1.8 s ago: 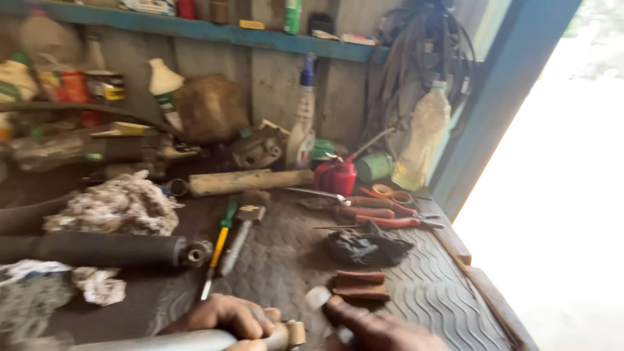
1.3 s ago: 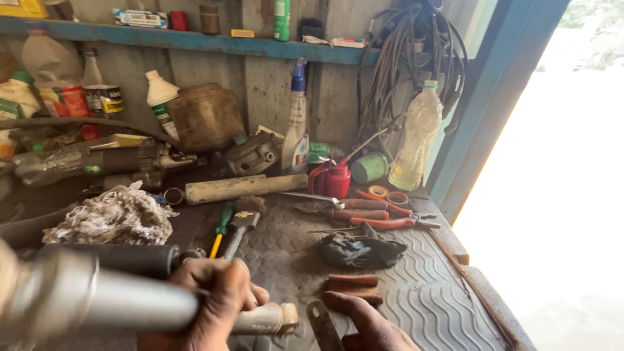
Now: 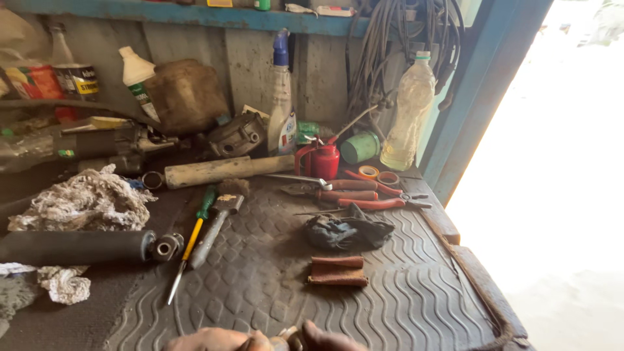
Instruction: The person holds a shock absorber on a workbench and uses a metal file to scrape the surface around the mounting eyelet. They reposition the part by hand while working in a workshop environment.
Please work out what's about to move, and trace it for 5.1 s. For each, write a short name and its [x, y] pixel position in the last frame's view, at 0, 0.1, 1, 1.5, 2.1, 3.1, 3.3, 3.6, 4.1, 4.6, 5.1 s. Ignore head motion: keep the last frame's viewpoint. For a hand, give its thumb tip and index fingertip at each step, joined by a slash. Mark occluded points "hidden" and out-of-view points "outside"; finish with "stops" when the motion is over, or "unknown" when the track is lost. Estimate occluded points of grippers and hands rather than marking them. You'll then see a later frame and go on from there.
gray shock absorber with rusty eyelets: [283, 342] [286, 341] [284, 345] [285, 347] [289, 343] [285, 343] [285, 344] [282, 343] [166, 341] [143, 329] [206, 237]
long flat metal file blade: [297, 343] [304, 341] [302, 339] [312, 348] [311, 341] [340, 331] [330, 336] [311, 343] [312, 345] [319, 334] [329, 336]
left hand: [265, 331]/[254, 350] [265, 331]/[253, 350] [266, 338]/outside [264, 337]/[249, 350] [271, 335]/[256, 345] [263, 334]/[248, 339] [262, 333]/[247, 338] [260, 330]/[246, 334] [259, 313]/[242, 311] [234, 296]/[219, 291] [265, 237]/[257, 240]
right hand: [312, 329]/[313, 320] [313, 327]/[314, 320] [322, 339]/[318, 322] [331, 348]/[327, 320] outside/[316, 314] [335, 319]/[340, 303] [332, 324]/[327, 311] outside/[310, 335] [322, 348]/[305, 316] [329, 342]/[312, 302] [339, 344]/[327, 312]

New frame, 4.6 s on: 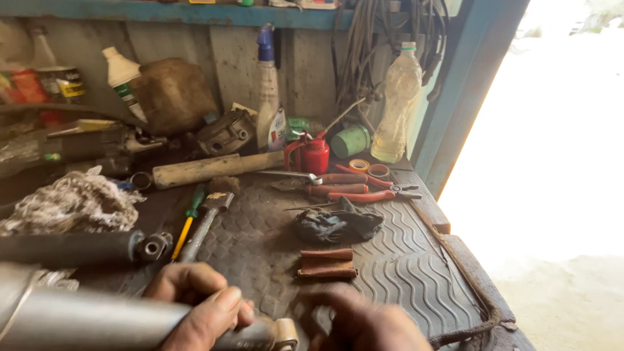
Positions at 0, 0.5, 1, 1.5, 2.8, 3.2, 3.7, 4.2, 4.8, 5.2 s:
gray shock absorber with rusty eyelets: [141, 325] [201, 234] [213, 238] [215, 242] [179, 237] [184, 247] [176, 255] [179, 251] [184, 245] [182, 249]
long flat metal file blade: [316, 330] [327, 332] [324, 335] [326, 332] [319, 334] [324, 331] [388, 288] [404, 263] [486, 247] [506, 219]
left hand: [230, 292]/[216, 288] [259, 233]/[252, 237] [275, 244]/[269, 259] [276, 245]/[269, 262] [235, 233]/[230, 245] [232, 241]/[224, 240] [224, 248]/[222, 254] [238, 253]/[237, 266] [239, 247]/[235, 258] [239, 248]/[232, 259]
right hand: [326, 337]/[309, 298] [337, 340]/[325, 308] [341, 341]/[327, 322] outside/[331, 322] [328, 339]/[323, 312] outside/[330, 321] [380, 314]/[369, 272] [409, 264]/[398, 250] [484, 240]/[466, 223] [429, 239]/[413, 236]

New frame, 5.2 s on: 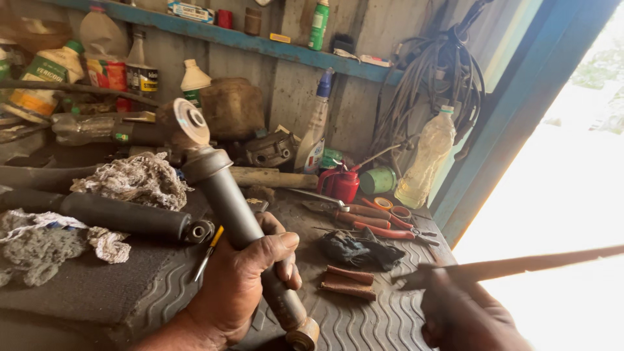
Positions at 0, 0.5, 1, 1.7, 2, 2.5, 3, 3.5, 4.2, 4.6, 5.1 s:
gray shock absorber with rusty eyelets: [242, 229] [240, 230] [240, 229] [244, 231] [245, 235] [245, 232] [251, 231] [251, 233] [254, 236] [250, 245] [253, 246]
long flat metal file blade: [517, 265] [457, 261] [414, 252] [421, 244] [416, 240] [423, 235] [445, 234] [437, 229] [408, 226] [446, 220] [423, 218]
left hand: [290, 238]/[279, 247] [289, 241]/[279, 251] [287, 239]/[280, 250] [292, 246]/[282, 255] [294, 251]/[283, 260] [293, 247]/[283, 256] [301, 247]/[290, 253] [306, 252]/[294, 256] [313, 260]/[298, 264] [315, 267]/[301, 274] [318, 271]/[303, 278]
right hand: [443, 272]/[426, 268] [361, 310]/[359, 301] [346, 295]/[346, 292] [345, 301]/[345, 283] [341, 319]/[337, 287] [356, 314]/[350, 279] [371, 288]/[367, 280] [369, 290]/[363, 275] [339, 301]/[341, 292] [373, 286]/[366, 279] [350, 290]/[355, 282]

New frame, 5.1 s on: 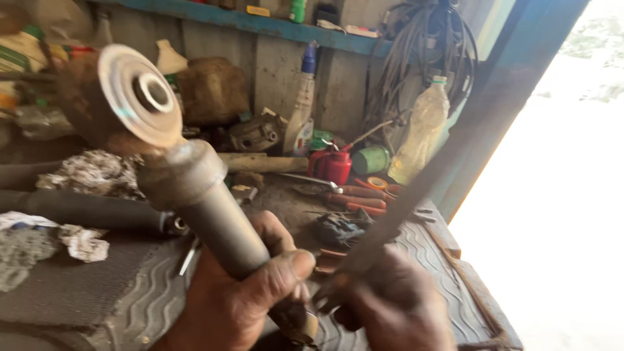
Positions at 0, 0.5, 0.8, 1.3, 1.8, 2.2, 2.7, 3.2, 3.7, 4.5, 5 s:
gray shock absorber with rusty eyelets: [229, 236] [220, 236] [230, 230] [229, 229] [230, 229] [221, 227] [205, 214] [198, 218] [196, 220] [193, 218] [188, 221]
long flat metal file blade: [414, 195] [414, 192] [447, 178] [449, 181] [435, 178] [385, 189] [448, 299] [330, 299] [324, 303] [306, 314] [299, 317]
left hand: [301, 258]/[287, 266] [297, 258]/[282, 265] [298, 257]/[285, 263] [300, 256]/[285, 265] [299, 255]/[284, 266] [294, 250]/[280, 257] [262, 223]/[257, 231] [268, 235]/[261, 241] [264, 235]/[258, 241] [259, 226]/[253, 235] [253, 227]/[249, 239]
right hand: [341, 275]/[346, 267] [334, 277]/[339, 271] [342, 270]/[345, 264] [353, 268]/[352, 259] [340, 276]/[344, 268] [329, 301]/[320, 271] [377, 275]/[370, 266] [341, 309]/[333, 296] [323, 313]/[324, 298] [339, 334]/[329, 296] [328, 334]/[316, 298]

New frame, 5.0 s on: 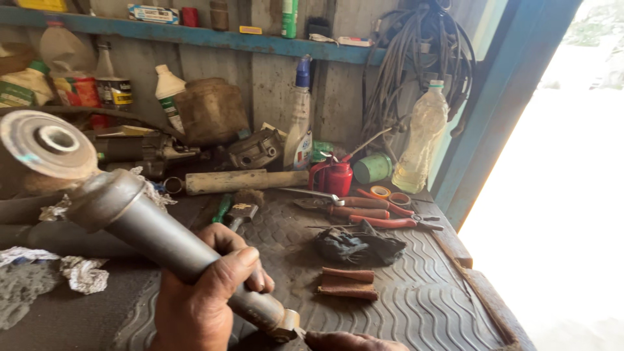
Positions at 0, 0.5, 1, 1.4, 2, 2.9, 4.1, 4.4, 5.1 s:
gray shock absorber with rusty eyelets: [180, 251] [191, 241] [182, 239] [186, 242] [182, 242] [192, 245] [200, 230] [202, 233] [209, 234]
long flat metal file blade: [305, 338] [315, 331] [312, 330] [317, 338] [313, 340] [316, 334] [321, 334] [307, 339] [295, 345]
left hand: [247, 253]/[245, 264] [258, 247]/[255, 255] [246, 251]/[244, 261] [253, 248]/[251, 259] [250, 250]/[248, 258] [255, 253]/[253, 263] [243, 244]/[251, 252] [243, 233]/[244, 228] [244, 230]/[237, 227]
right hand: outside/[322, 318] outside/[319, 321] outside/[312, 322] outside/[312, 326] outside/[315, 334] outside/[314, 330] outside/[321, 329] outside/[310, 340] outside/[295, 338]

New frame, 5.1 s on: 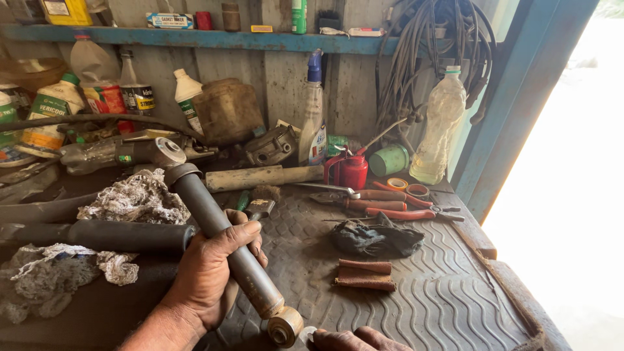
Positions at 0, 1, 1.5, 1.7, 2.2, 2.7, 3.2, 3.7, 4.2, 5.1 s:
long flat metal file blade: [311, 338] [315, 330] [317, 326] [317, 326] [314, 328] [303, 339] [299, 344] [277, 348] [298, 346] [298, 342]
left hand: [253, 226]/[247, 224] [252, 207]/[253, 234] [232, 202]/[250, 221] [236, 211]/[250, 215] [237, 225]/[246, 212] [243, 227]/[250, 215] [245, 229]/[246, 216] [255, 220]/[249, 220] [250, 223]/[246, 221] [248, 221]/[241, 221]

